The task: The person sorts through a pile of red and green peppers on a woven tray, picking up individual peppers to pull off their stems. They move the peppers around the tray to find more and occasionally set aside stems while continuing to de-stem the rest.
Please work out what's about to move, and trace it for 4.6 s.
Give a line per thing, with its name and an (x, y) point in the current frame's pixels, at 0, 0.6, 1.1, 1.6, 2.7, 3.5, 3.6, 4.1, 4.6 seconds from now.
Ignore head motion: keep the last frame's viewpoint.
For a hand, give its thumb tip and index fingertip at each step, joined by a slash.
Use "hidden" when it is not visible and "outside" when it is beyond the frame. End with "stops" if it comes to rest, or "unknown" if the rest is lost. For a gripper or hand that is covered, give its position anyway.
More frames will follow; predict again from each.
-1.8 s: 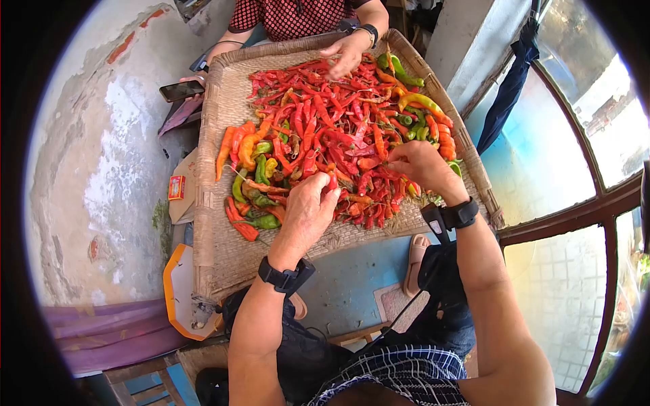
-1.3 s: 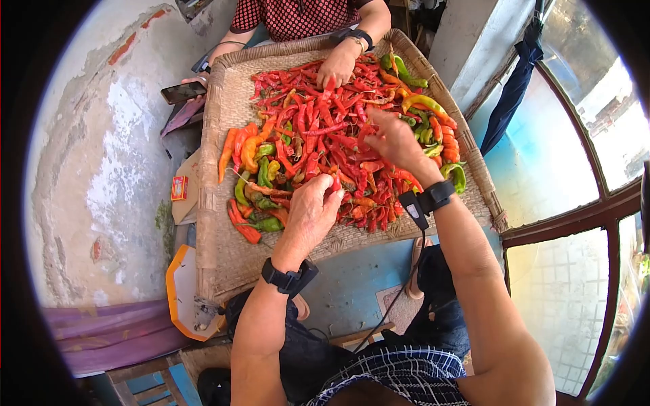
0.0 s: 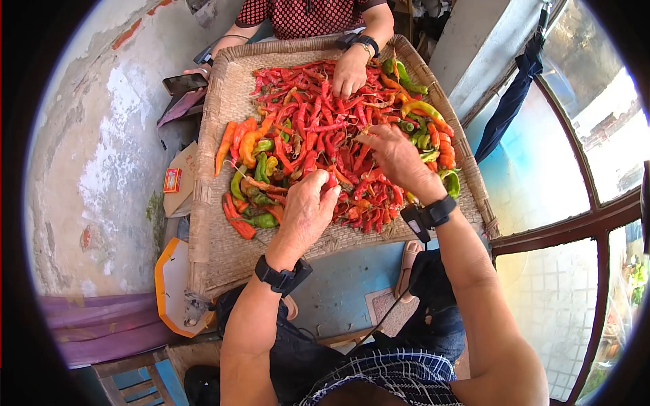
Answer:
stubby red pepper: (331, 180) (333, 182) (333, 179) (318, 168) (317, 166) hidden hidden hidden hidden
left hand: (338, 186)/(327, 186) (339, 187)/(330, 187) (340, 184)/(329, 184) (326, 178)/(322, 180) (326, 171)/(323, 171) (291, 194)/(292, 178) (299, 186)/(300, 181) (316, 171)/(317, 153) (325, 181)/(332, 174)
right hand: (370, 162)/(362, 135) (383, 166)/(386, 171) (375, 162)/(374, 157) (376, 121)/(375, 109) (327, 188)/(328, 181) (324, 196)/(312, 169) (329, 189)/(319, 175) (396, 173)/(379, 157) (382, 157)/(374, 145)

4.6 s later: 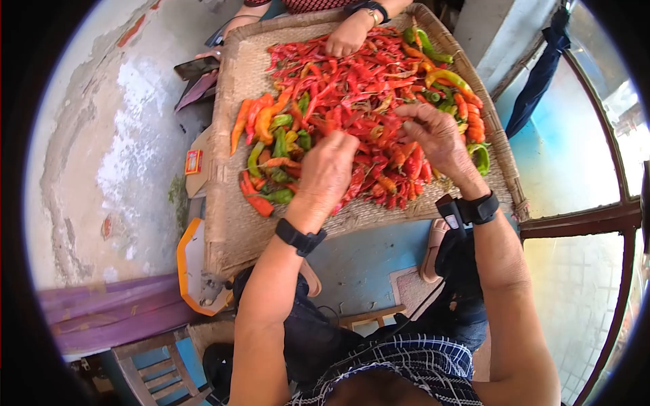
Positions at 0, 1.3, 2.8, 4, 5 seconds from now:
slender orange pepper with long stem: (278, 162) (297, 139) (306, 140) (312, 146) (307, 150)
left hand: (344, 154)/(351, 147) (302, 132)/(303, 133) (315, 132)/(317, 130) (322, 141)/(323, 140) (320, 145)/(321, 148)
right hand: (404, 128)/(395, 115) (355, 134)/(353, 119) (357, 106)/(360, 109) (362, 129)/(369, 139) (365, 108)/(373, 110)

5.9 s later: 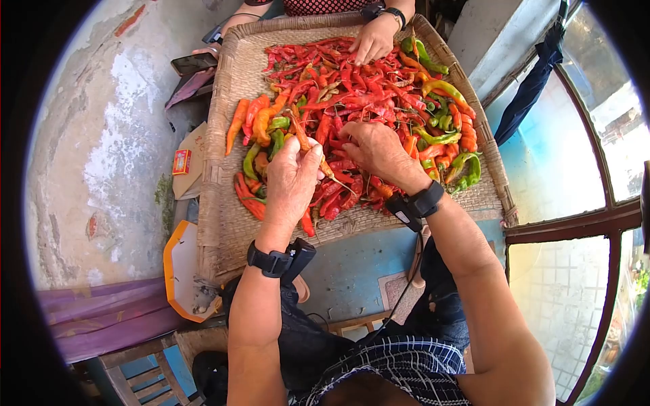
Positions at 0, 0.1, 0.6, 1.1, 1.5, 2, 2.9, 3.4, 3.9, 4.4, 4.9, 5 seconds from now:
slender orange pepper with long stem: (309, 148) (308, 149) (311, 148) (317, 153) (334, 152) (335, 160) (325, 157) (327, 161) (328, 159) (322, 162) (328, 165) (328, 165)
glossy tapered red pepper: hidden hidden hidden hidden (347, 138) (342, 145) (327, 146) (326, 145) (328, 143) (321, 142) (326, 145) (326, 144)
left hand: (319, 145)/(318, 145) (318, 147)/(318, 147) (322, 147)/(320, 148) (327, 153)/(324, 154) (353, 150)/(344, 143) (335, 139)/(333, 143) (321, 135)/(322, 140) (332, 141)/(329, 138) (331, 140)/(332, 138) (335, 146)/(332, 145) (340, 153)/(333, 154) (340, 151)/(333, 152)
right hand: (344, 147)/(347, 135) (353, 148)/(350, 137) (390, 93)/(389, 80) (379, 128)/(380, 119) (351, 155)/(351, 146) (357, 157)/(355, 140) (360, 134)/(347, 121) (399, 162)/(401, 166) (357, 136)/(363, 112) (381, 123)/(378, 121) (379, 108)/(386, 103) (357, 137)/(365, 131)

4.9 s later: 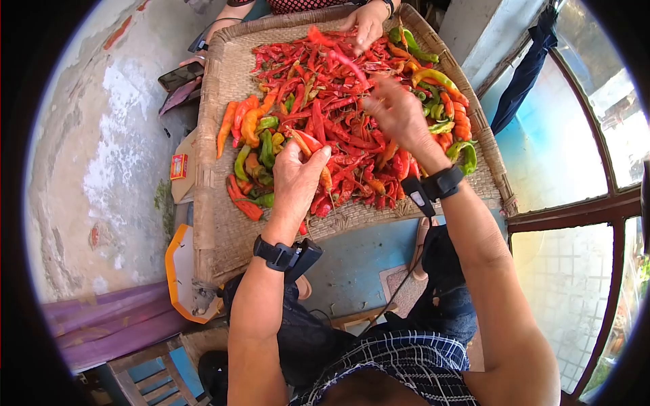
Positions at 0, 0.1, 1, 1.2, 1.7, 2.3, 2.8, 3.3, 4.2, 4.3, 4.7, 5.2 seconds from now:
slender orange pepper with long stem: (315, 162) (315, 162) (309, 161) (309, 160) (306, 162) (312, 162) (313, 161) (308, 159) (300, 155) (296, 154) (290, 152) (298, 152)
glossy tapered red pepper: (312, 142) (312, 141) (303, 140) (304, 139) (301, 142) (309, 142) (309, 142) (305, 139) (296, 136) (292, 136) (285, 133) (296, 136)
curved red pepper: hidden hidden (353, 139) (353, 144) (363, 113) hidden hidden hidden hidden hidden hidden hidden
dark green pepper: hidden hidden hidden hidden hidden (391, 149) (364, 133) hidden hidden hidden hidden hidden
left hand: (327, 149)/(320, 151) (326, 147)/(320, 149) (314, 142)/(313, 145) (316, 141)/(314, 144) (312, 144)/(310, 148) (321, 145)/(318, 148) (320, 144)/(318, 148) (317, 142)/(314, 147) (308, 138)/(305, 144) (305, 136)/(304, 142) (297, 133)/(296, 138) (307, 135)/(305, 135)
right hand: (365, 101)/(372, 95) (344, 132)/(353, 125) (361, 110)/(369, 99) (357, 149)/(361, 141) (378, 119)/(377, 122) (404, 143)/(391, 144) (386, 150)/(389, 147) (366, 145)/(360, 127) (319, 138)/(313, 118) (311, 132)/(306, 114) (358, 77)/(360, 67) (369, 128)/(370, 105)

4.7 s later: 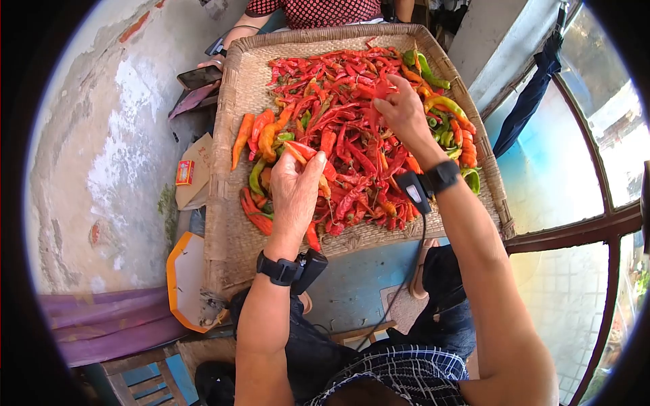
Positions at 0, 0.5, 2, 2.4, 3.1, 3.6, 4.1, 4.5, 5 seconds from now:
slender orange pepper with long stem: (312, 171) (319, 171) (321, 166) (333, 168) (318, 167) (318, 168) (312, 170) stops
glossy tapered red pepper: (308, 152) (317, 156) (327, 157) (344, 163) (329, 158) (331, 158) (323, 160) stops
left hand: (320, 153)/(318, 157) (328, 155)/(325, 155) (343, 161)/(340, 158) (356, 173)/(352, 173) (337, 160)/(340, 160) (340, 160)/(341, 161) (332, 163)/(333, 162) stops
right hand: (377, 101)/(379, 92) (385, 152)/(387, 130) (392, 129)/(388, 131) (363, 158)/(366, 169) (411, 164)/(411, 147) (379, 156)/(381, 150) (407, 106)/(402, 100) (359, 161)/(367, 161) (381, 120)/(383, 107)

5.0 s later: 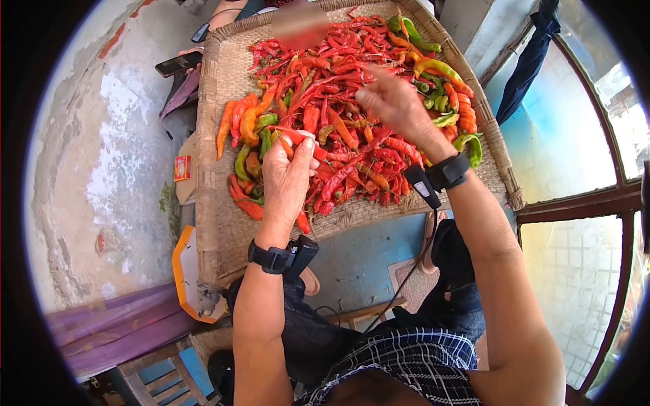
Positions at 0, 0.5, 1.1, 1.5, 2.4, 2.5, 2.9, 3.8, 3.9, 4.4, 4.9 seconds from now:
slender orange pepper with long stem: (288, 150) (290, 146) (289, 147) (285, 150) (291, 149) (289, 151) (287, 145) (234, 143) (228, 142) (247, 151) (267, 151)
glossy tapered red pepper: (301, 138) (299, 134) (297, 137) (294, 138) (303, 139) (300, 139) (298, 135) (249, 129) (244, 127) (262, 137) (282, 140)
withered yellowish pepper: (326, 133) (328, 112) (332, 84) stops
left hand: (309, 137)/(312, 138) (310, 140)/(315, 140) (310, 140)/(312, 142) (305, 142)/(307, 143) (310, 141)/(312, 142) (309, 142)/(311, 143) (306, 138)/(311, 138) (252, 123)/(258, 123) (248, 121)/(253, 122) (266, 132)/(273, 133) (289, 136)/(295, 136)
right hand: (359, 88)/(364, 75) (353, 122)/(356, 117) (349, 137)/(351, 117) (347, 139)/(354, 135) (349, 165)/(340, 145) (349, 171)/(340, 146) (356, 186)/(347, 162) (357, 113)/(355, 93) (332, 165)/(325, 146) (349, 132)/(351, 132) (390, 76)/(381, 75)

